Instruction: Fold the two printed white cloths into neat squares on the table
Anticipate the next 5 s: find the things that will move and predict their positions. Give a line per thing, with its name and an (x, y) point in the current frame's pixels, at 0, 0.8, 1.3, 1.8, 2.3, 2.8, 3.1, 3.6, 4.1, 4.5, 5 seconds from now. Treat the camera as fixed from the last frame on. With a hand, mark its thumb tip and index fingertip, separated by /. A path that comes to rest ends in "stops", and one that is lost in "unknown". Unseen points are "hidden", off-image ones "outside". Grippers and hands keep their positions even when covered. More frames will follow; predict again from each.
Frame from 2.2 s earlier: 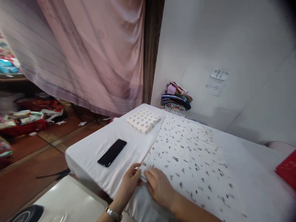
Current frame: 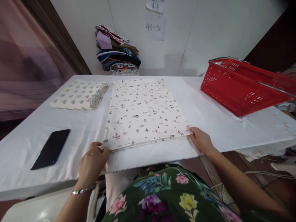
left hand: (106, 147)/(101, 145) (148, 141)/(148, 141) (146, 138)/(147, 138) (144, 139)/(147, 138) (149, 141)/(149, 141) (148, 139)/(150, 141) (148, 141)/(150, 143) (159, 140)/(160, 138) (162, 139)/(164, 140) stops
right hand: (192, 134)/(190, 129) (170, 136)/(166, 135) (172, 133)/(167, 133) (171, 137)/(168, 136) (171, 134)/(169, 135) (171, 136)/(168, 136) (172, 136)/(169, 137) (172, 135)/(170, 136) (171, 135)/(167, 134) (175, 138)/(171, 137) (177, 135)/(175, 134)

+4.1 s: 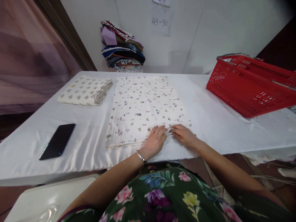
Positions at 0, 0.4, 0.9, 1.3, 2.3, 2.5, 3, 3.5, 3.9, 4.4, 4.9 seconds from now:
left hand: (164, 137)/(166, 138) (165, 136)/(166, 137) (165, 135)/(166, 136) (164, 136)/(166, 137) (164, 137)/(166, 139) (166, 139)/(166, 140) (188, 121)/(187, 114) (189, 117)/(186, 109) (190, 116)/(186, 108) (173, 141)/(174, 135) (171, 135)/(170, 137)
right hand: (174, 134)/(169, 133) (177, 137)/(173, 136) (180, 134)/(177, 133) (185, 136)/(182, 137) (194, 137)/(190, 134) (194, 136)/(191, 134) (194, 137)/(191, 137) (196, 141)/(191, 138) (197, 140)/(193, 137) (197, 138)/(194, 135) (193, 138)/(190, 134)

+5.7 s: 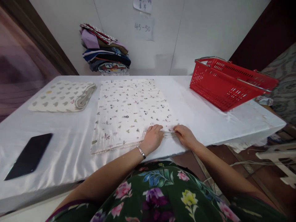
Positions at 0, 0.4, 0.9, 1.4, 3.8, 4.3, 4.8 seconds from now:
left hand: (163, 135)/(163, 135) (164, 134)/(163, 136) (163, 134)/(164, 135) (163, 133)/(163, 135) (151, 91)/(148, 88) (144, 89)/(142, 86) (114, 98)/(111, 96)
right hand: (176, 133)/(174, 133) (171, 131)/(169, 131) stops

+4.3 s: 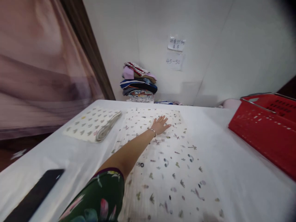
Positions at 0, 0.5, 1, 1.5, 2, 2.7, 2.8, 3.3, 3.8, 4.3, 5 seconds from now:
white cloth with small mixed prints: (155, 150) (155, 153) (152, 166) (152, 167) (152, 161) (152, 161) (152, 161) (152, 161) (152, 163) stops
left hand: (170, 127)/(167, 120) (136, 135)/(133, 129) outside/(105, 221) outside outside (168, 221)/(169, 216) (167, 220)/(171, 217) outside outside outside outside

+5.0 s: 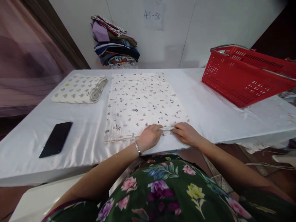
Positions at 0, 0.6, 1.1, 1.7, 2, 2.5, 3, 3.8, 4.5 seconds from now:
left hand: (161, 135)/(162, 133) (161, 134)/(160, 135) (162, 133)/(161, 133) (160, 135)/(163, 134) (161, 135)/(163, 133) (162, 139)/(164, 134) (161, 137)/(162, 137) (166, 138)/(165, 138) (142, 140)/(143, 139)
right hand: (175, 134)/(172, 133) (175, 132)/(173, 133) (174, 133)/(172, 132) (178, 134)/(173, 132) (178, 134)/(173, 132) (178, 135)/(173, 134) (193, 126)/(191, 125) (191, 124)/(193, 126) (171, 133)/(166, 127)

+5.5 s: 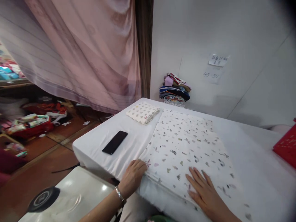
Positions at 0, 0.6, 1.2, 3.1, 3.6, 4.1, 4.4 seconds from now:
white cloth with small mixed prints: (186, 146) (185, 145) (183, 145) (192, 152) (184, 142) stops
right hand: (192, 193)/(185, 175) (221, 185)/(216, 173) outside/(240, 203) (268, 169)/(258, 168) (216, 131)/(215, 133) (213, 129)/(213, 134) (211, 130)/(213, 133)

